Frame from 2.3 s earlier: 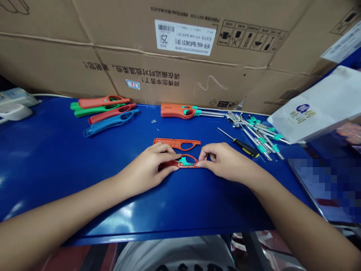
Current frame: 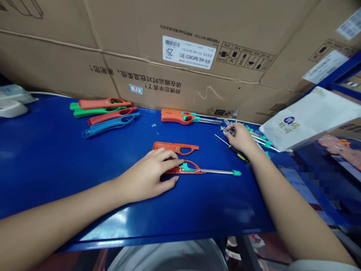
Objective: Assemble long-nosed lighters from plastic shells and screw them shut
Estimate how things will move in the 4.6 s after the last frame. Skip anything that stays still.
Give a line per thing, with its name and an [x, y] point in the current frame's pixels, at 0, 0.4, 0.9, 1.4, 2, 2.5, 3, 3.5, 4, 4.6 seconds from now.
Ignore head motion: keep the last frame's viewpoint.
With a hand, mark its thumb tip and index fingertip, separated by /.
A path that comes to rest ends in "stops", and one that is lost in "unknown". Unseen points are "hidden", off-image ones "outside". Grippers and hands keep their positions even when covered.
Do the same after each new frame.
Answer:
small clear gas cartridge: [229, 129] [235, 126] [188, 160] [184, 157] [179, 155] [177, 156] [176, 156] [178, 162] stops
left hand: [177, 177]/[186, 165] [178, 178]/[187, 162] [182, 170]/[189, 155] [180, 163]/[187, 159] [181, 159]/[180, 158] [179, 161]/[178, 158] [176, 155]/[178, 157] [178, 161]/[179, 163] [179, 162]/[182, 163] [180, 163]/[184, 164]
right hand: [225, 133]/[226, 131] [229, 124]/[232, 124] [188, 163]/[189, 158] [186, 170]/[189, 154] [186, 170]/[186, 169] [188, 166]/[191, 169] [187, 160]/[189, 164] [186, 164]/[189, 167] stops

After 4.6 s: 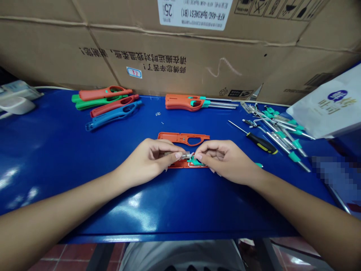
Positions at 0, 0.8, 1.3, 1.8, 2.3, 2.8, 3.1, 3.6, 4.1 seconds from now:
small clear gas cartridge: [186, 156] [186, 157] [187, 153] [188, 155] [189, 157] [183, 158] [183, 165] stops
left hand: [187, 156]/[192, 157] [186, 157]/[194, 157] [187, 156]/[192, 152] [189, 159]/[192, 155] [190, 160]/[194, 157] [183, 160]/[183, 160] [180, 165]/[183, 166] [179, 162]/[182, 162] [176, 164]/[180, 165]
right hand: [193, 158]/[196, 160] [194, 159]/[194, 162] [196, 152]/[197, 156] [197, 152]/[197, 156] [196, 154]/[197, 158] [197, 154]/[193, 154] [201, 158]/[195, 158] stops

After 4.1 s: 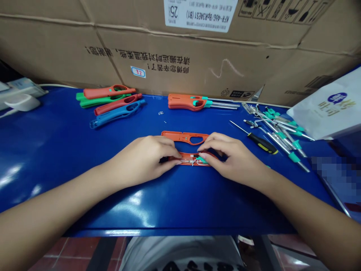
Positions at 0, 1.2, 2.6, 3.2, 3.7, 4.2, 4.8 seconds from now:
orange shell cover half: [185, 137] [185, 137] [185, 137] [185, 137] [185, 137] [185, 137] [192, 145]
left hand: [179, 162]/[182, 163] [187, 166]/[197, 164] [186, 167]/[197, 164] [181, 164]/[185, 157] [177, 160]/[176, 162] [168, 142]/[168, 140] [182, 137]/[175, 143]
right hand: [203, 155]/[199, 155] [209, 161]/[204, 164] [220, 157]/[215, 162] [217, 159]/[214, 161] [218, 159]/[217, 162] [219, 143]/[205, 139] [213, 144]/[204, 131]

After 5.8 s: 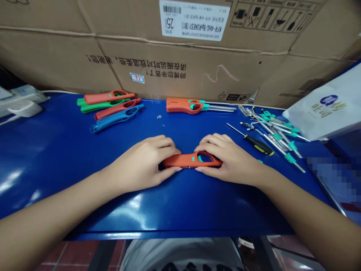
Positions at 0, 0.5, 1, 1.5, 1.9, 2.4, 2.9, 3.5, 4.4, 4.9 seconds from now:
orange lighter body with metal nozzle: [191, 163] [191, 164] [191, 163] [190, 165] [189, 161] [190, 154] [193, 149] [190, 153] [189, 167] [190, 160]
orange shell cover half: [189, 160] [189, 161] [189, 160] [190, 163] [189, 159] [190, 151] [194, 147] hidden hidden hidden
left hand: [177, 167]/[179, 161] [176, 168]/[179, 161] [178, 169]/[181, 162] [180, 169]/[181, 162] [182, 164]/[183, 155] [180, 158]/[180, 154] [179, 155]/[184, 144] [185, 152]/[179, 163] [188, 176]/[188, 172] [184, 170]/[184, 165]
right hand: [199, 168]/[196, 157] [200, 171]/[196, 157] [202, 168]/[196, 159] [200, 168]/[196, 159] [199, 166]/[194, 158] [203, 159]/[201, 154] [207, 155]/[203, 148] [204, 156]/[199, 145] [198, 171]/[192, 172] [207, 165]/[205, 166]

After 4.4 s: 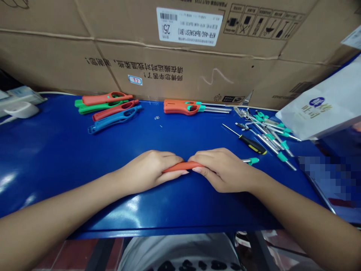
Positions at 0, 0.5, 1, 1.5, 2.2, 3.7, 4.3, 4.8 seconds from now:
orange lighter body with metal nozzle: [186, 166] [187, 160] [185, 154] [185, 151] [183, 142] [185, 156] [187, 148] [187, 151]
left hand: [185, 175]/[185, 171] [181, 169]/[181, 165] [177, 162]/[176, 160] [176, 157]/[181, 150] [172, 148]/[177, 140] [178, 163]/[183, 155] [177, 156]/[179, 144] [178, 157]/[181, 146]
right hand: [194, 170]/[189, 171] [203, 164]/[202, 165] [206, 158]/[214, 161] [204, 156]/[209, 149] [221, 140]/[220, 140] [203, 155]/[204, 157] [215, 145]/[216, 144] [210, 151]/[216, 152]

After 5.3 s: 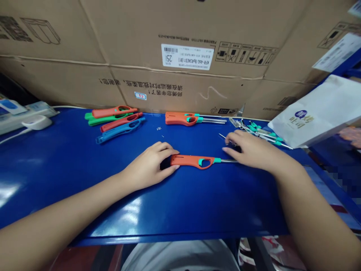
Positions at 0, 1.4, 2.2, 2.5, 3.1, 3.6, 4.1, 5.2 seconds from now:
black and yellow screwdriver: [232, 144] [199, 138] [215, 140] [213, 141] [213, 142] [213, 142] [212, 147] [212, 153]
left hand: [179, 166]/[181, 155] [178, 171]/[181, 160] [184, 169]/[185, 159] [184, 165]/[184, 164] [183, 167]/[183, 166] [183, 167]/[183, 168] [180, 170]/[183, 172] [189, 185]/[191, 165]
right hand: [227, 151]/[228, 147] [194, 138]/[194, 139] [220, 125]/[215, 136] [217, 126]/[214, 136] [215, 127]/[213, 136] [215, 130]/[212, 138] [209, 147]/[211, 137] [207, 162]/[216, 130]

